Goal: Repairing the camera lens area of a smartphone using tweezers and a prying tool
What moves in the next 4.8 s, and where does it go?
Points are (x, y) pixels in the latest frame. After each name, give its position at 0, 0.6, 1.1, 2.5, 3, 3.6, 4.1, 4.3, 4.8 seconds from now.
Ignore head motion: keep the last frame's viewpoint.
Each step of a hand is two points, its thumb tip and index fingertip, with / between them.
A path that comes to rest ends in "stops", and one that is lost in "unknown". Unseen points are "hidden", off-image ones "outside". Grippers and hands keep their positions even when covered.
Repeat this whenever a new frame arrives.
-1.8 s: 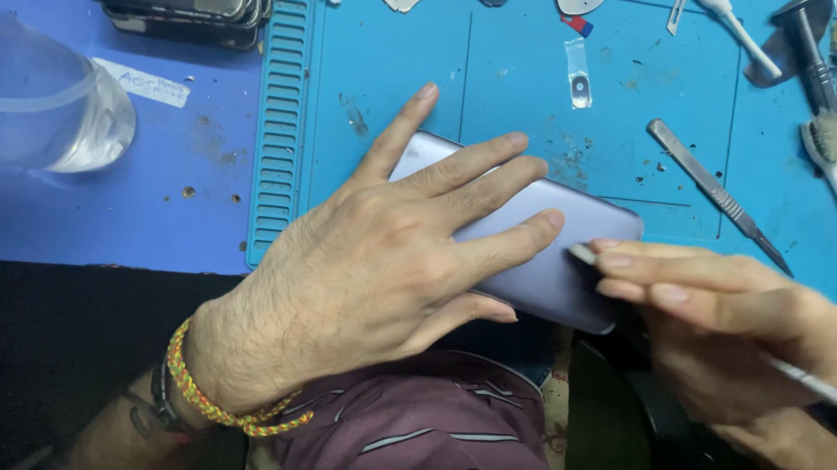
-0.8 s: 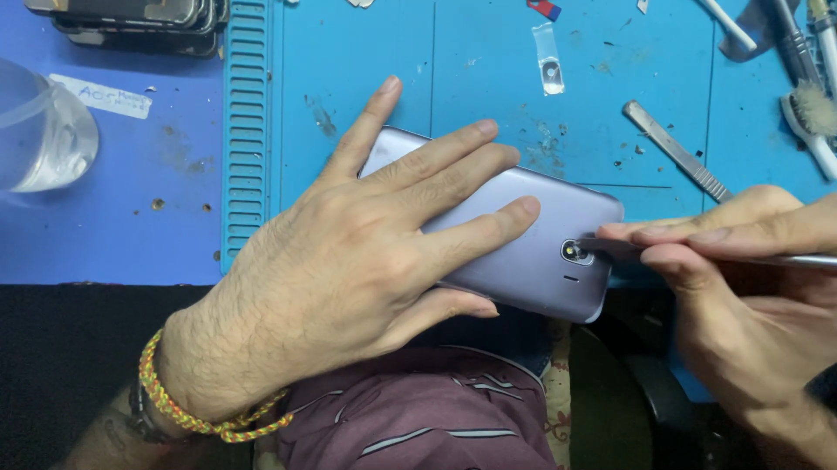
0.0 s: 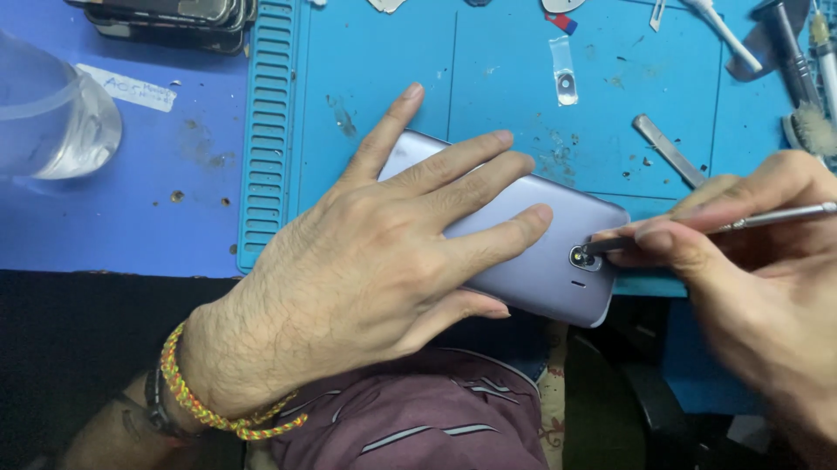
double-ended metal prying tool: (739, 226) (751, 233) (803, 213) (804, 260) (769, 292) (741, 316) (725, 355) (708, 367) (753, 318)
left hand: (500, 309)/(534, 224) (498, 310)/(535, 218) (502, 311)/(534, 220) (498, 306)/(531, 220) (496, 307)/(530, 215) (493, 310)/(524, 213) (483, 303)/(523, 215) (489, 306)/(526, 217) (497, 307)/(533, 218)
right hand: (645, 220)/(699, 221) (671, 211)/(701, 220) (758, 198)/(766, 201) (746, 251)/(762, 254) (685, 265)/(736, 276) (654, 263)/(642, 289) (687, 368)/(666, 312) (622, 349)/(642, 313) (659, 247)/(652, 263)

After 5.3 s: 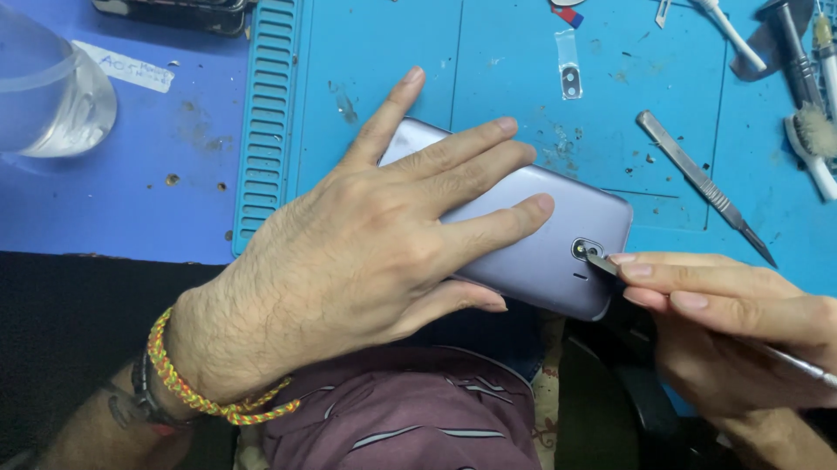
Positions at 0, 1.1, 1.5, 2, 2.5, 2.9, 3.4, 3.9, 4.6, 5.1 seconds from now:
lavender smartphone: (501, 219) (495, 222) (491, 224) (498, 221) (499, 224) (502, 219) (506, 237) stops
double-ended metal prying tool: (739, 337) (813, 246) (671, 260) (766, 183) (749, 178) outside (789, 286) (744, 341) (692, 351) (744, 343)
left hand: (495, 300)/(538, 208) (494, 306)/(532, 214) (492, 304)/(533, 212) (494, 303)/(534, 212) (504, 308)/(539, 215) (511, 304)/(543, 210) (540, 317)/(543, 201) (537, 314)/(542, 199) (530, 313)/(540, 199) (526, 320)/(542, 200)
right hand: (643, 277)/(636, 267) (807, 249)/(722, 228) (617, 249)/(578, 241) (703, 153)/(685, 171) (674, 144)/(657, 154) outside/(738, 252) (720, 249)/(719, 267) (653, 282)/(657, 293) (627, 355)/(653, 305) (657, 312)/(642, 276)

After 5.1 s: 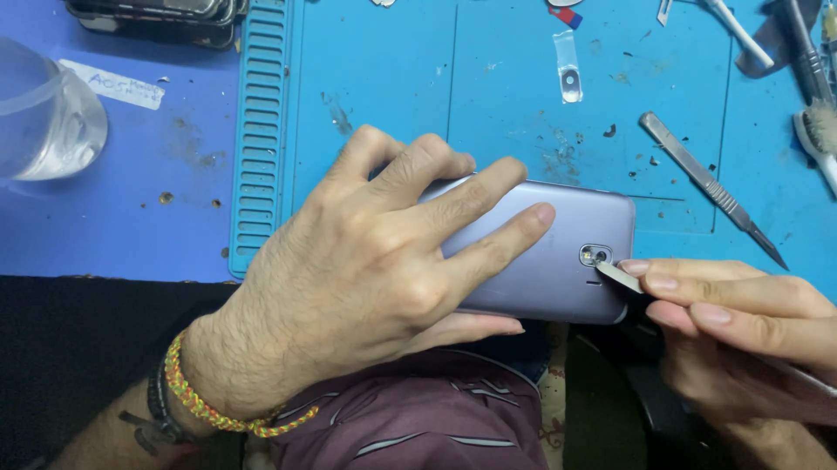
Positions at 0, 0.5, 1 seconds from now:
double-ended metal prying tool: (752, 346) (744, 336) (735, 350)
right hand: (662, 314)/(647, 278) (657, 278)/(651, 282) (638, 290)/(657, 295)

